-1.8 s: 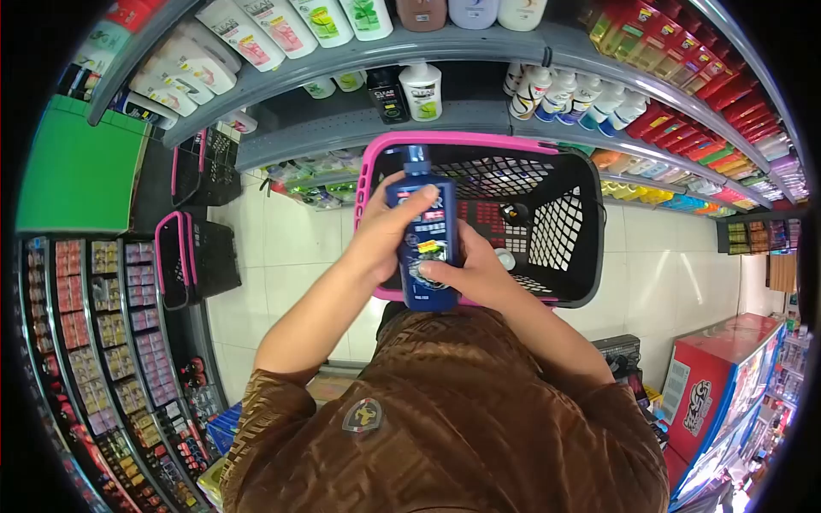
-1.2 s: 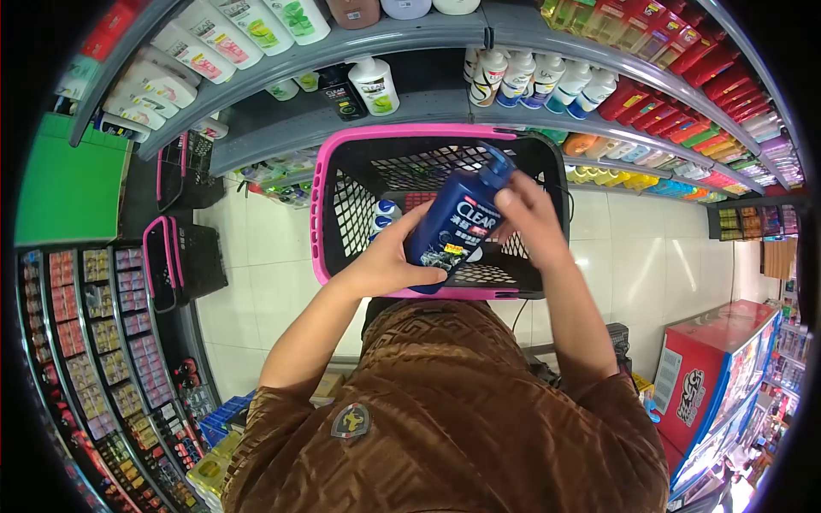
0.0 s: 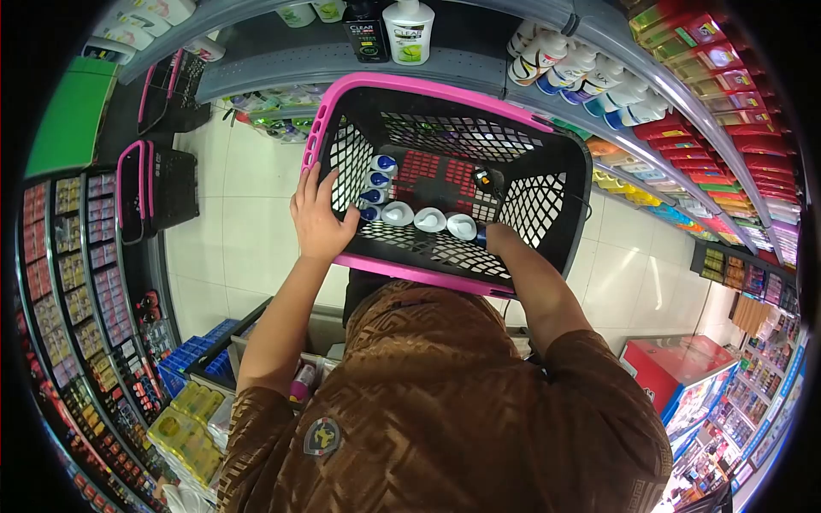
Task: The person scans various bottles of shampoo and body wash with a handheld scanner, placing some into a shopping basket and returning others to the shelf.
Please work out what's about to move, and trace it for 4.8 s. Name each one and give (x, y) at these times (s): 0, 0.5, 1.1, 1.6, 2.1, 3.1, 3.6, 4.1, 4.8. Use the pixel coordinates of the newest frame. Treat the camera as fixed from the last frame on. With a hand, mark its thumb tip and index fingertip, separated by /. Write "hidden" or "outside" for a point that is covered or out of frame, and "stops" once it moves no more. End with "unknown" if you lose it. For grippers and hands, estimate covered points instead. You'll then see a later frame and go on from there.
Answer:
dark Clear bottle with green label: (367, 33) (367, 33) (367, 33) (367, 33) (367, 33) (367, 31) (307, 39) (304, 218) (434, 172)
left hand: (349, 206)/(335, 172) (351, 209)/(341, 178) (345, 207)/(339, 183) (348, 207)/(343, 186) (348, 207)/(342, 184) (367, 35)/(347, 7) (298, 60)/(278, 22) (305, 182)/(332, 118) (330, 166)/(327, 127)
right hand: (491, 243)/(487, 234) (470, 236)/(469, 216) (466, 243)/(455, 222) (427, 235)/(428, 210) (427, 239)/(425, 213) (435, 255)/(448, 228) (371, 242)/(390, 212) (321, 155)/(337, 169) (422, 175)/(440, 161)

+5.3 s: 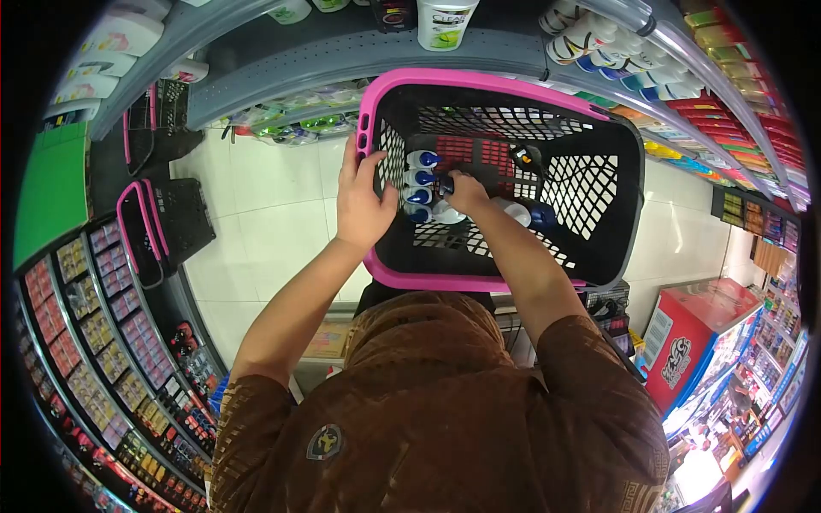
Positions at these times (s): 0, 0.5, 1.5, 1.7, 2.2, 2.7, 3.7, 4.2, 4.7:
dark Clear bottle with red label: (395, 13) (395, 13) (354, 27) (288, 114) (423, 235) (551, 284) (569, 244) (522, 211) (459, 161)
left hand: (386, 184)/(383, 154) (385, 185)/(378, 149) (364, 45)/(335, 8) (302, 105)/(268, 61) (430, 164)/(424, 161) (611, 146)/(609, 153) (581, 294)/(562, 233) (486, 237)/(491, 161) (379, 169)/(363, 121)
right hand: (445, 195)/(451, 175) (442, 197)/(449, 174) (455, 255)/(463, 236) (420, 251)/(436, 210) (425, 285)/(442, 205) (559, 325)/(561, 250) (597, 259)/(580, 215) (570, 197)/(569, 176) (463, 168)/(470, 148)

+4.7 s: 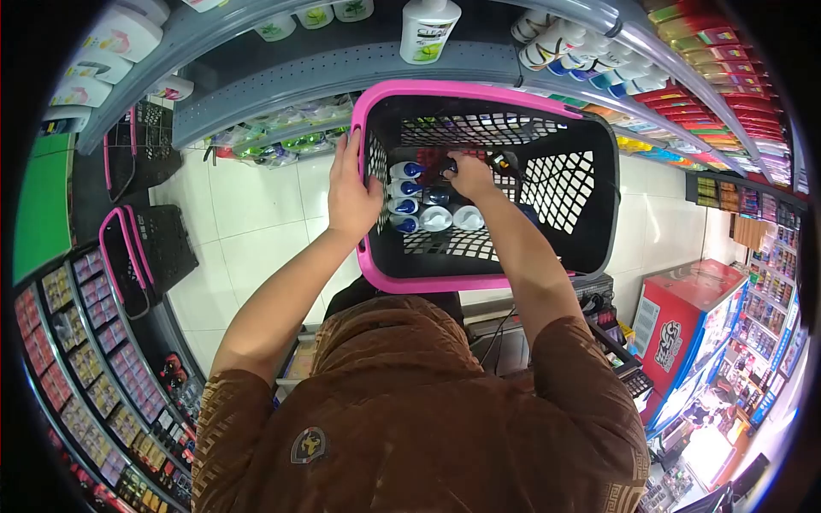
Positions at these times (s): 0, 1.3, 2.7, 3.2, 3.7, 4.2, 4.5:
white Clear pump bottle with green label: (427, 31) (432, 34) (514, 174) (461, 192) stops
left hand: (372, 177)/(356, 130) (452, 42)/(426, 2) (438, 163)/(411, 112) (402, 180)/(379, 140) (399, 183)/(382, 143) (394, 185)/(383, 154) (434, 193)/(428, 169)
right hand: (447, 175)/(452, 156) (513, 270)/(511, 261) (532, 171)/(548, 160) (465, 199)/(467, 184) (473, 211)/(475, 192) (559, 195)/(562, 193) (573, 152)/(560, 157)

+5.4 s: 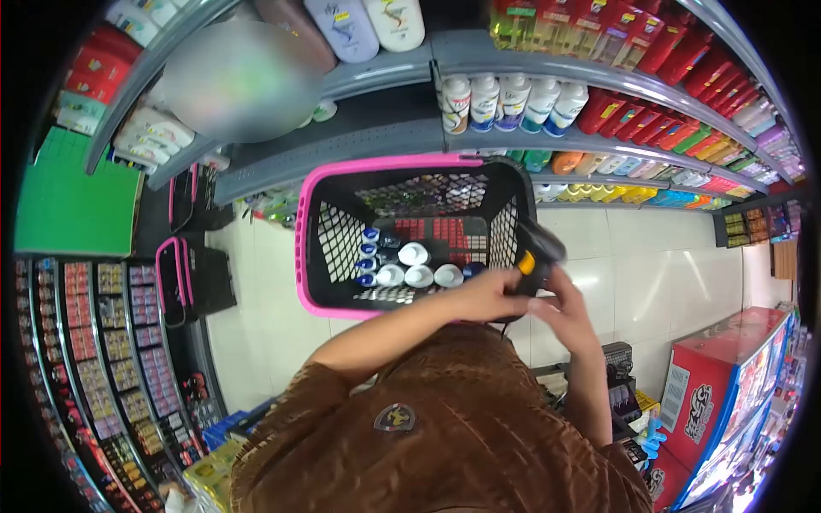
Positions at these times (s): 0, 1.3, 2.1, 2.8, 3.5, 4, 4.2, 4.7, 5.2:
black handheld barcode scanner: (536, 256) (513, 282) (510, 263) (542, 274) (582, 301) (558, 296) (543, 289) (546, 307) (548, 295)
white and gold Lux pump bottle: (455, 104) (444, 116) (424, 253) (455, 252) (479, 240) (482, 251) stops
left hand: (529, 306)/(524, 298) (457, 126)/(445, 93) (398, 209)/(407, 202) (409, 195)/(426, 177) (481, 243)/(478, 231) (482, 250)/(482, 234) (468, 192)/(465, 180) (468, 75)/(450, 56) (444, 120)/(446, 93)
right hand: (539, 288)/(535, 280) (539, 279)/(537, 269) (434, 318)/(453, 264) (484, 302)/(499, 269) (568, 272)/(569, 273) (545, 270)/(549, 267) (533, 270)/(535, 265) (543, 286)/(541, 284) (532, 280)/(530, 277)

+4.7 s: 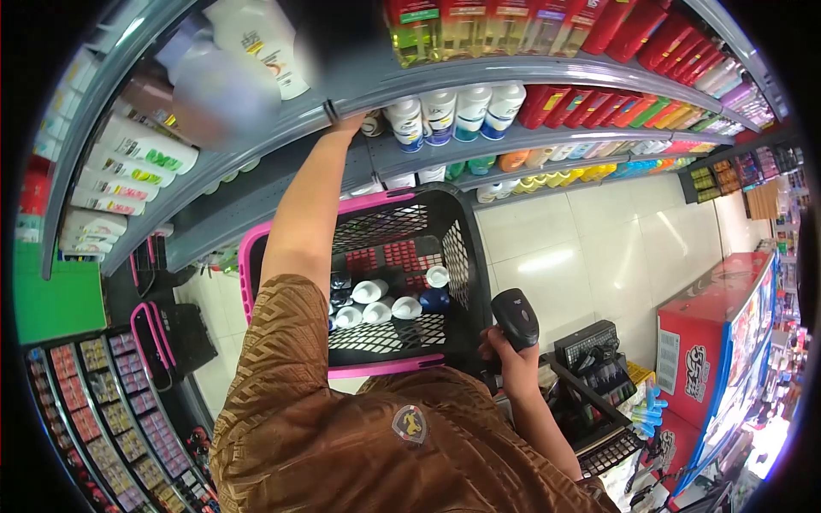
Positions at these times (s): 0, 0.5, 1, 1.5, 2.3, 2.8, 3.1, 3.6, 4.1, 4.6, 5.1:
black handheld barcode scanner: (513, 321) (500, 320) (413, 328) (378, 345) (398, 338) (451, 322) (445, 314) (446, 318) (438, 329) (406, 361) (409, 356)
white and gold Lux pump bottle: (372, 124) (361, 140) (329, 329) (333, 317) (346, 327) (389, 311) (384, 301) (382, 302) (370, 312) (337, 348) (330, 354)
left hand: (383, 97)/(362, 78) (363, 157)/(359, 126) (272, 287)/(303, 278) (276, 282)/(293, 270) (266, 282)/(304, 277) outside unknown
right hand: (494, 332)/(492, 329) (480, 331)/(478, 326) (391, 343)/(393, 322) (348, 386)/(362, 329) (377, 396)/(381, 322) (435, 386)/(426, 310) (428, 375)/(423, 302) (424, 377)/(423, 304) (413, 385)/(414, 312) (382, 413)/(386, 341) (380, 399)/(389, 340)

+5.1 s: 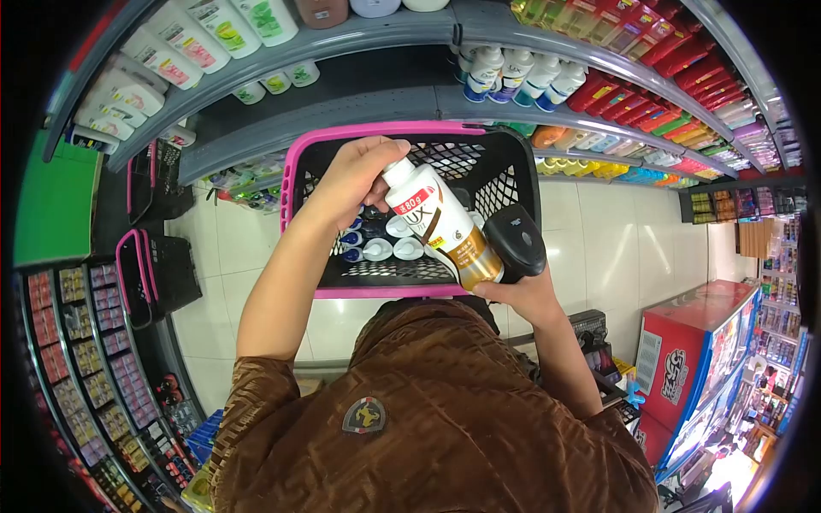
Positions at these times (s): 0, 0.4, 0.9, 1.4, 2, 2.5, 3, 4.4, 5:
black handheld barcode scanner: (514, 244) (548, 224) (590, 225) (596, 237) (575, 234) (584, 239) (593, 244) (512, 239) (533, 234)
white and gold Lux pump bottle: (443, 227) (477, 209) (463, 185) (470, 201) stops
white and blue Dove pump bottle: (482, 74) (482, 74) (482, 74) (482, 74) (482, 74) (486, 76) (488, 83) (453, 218) (453, 219)
left hand: (405, 143)/(401, 164) (453, 132)/(451, 144) (472, 185)/(463, 169) (478, 202)/(470, 188) (484, 202)/(474, 185) (497, 67)/(474, 45) (498, 96)/(493, 68) (440, 169)/(447, 174) (459, 221)/(451, 204)
right hand: (476, 291)/(491, 230) (516, 264)/(527, 213) (571, 230)/(573, 219) (580, 242)/(580, 232) (557, 244)/(558, 232) (566, 242)/(568, 233) (575, 246)/(576, 239) (491, 263)/(496, 241) (523, 243)/(522, 246)

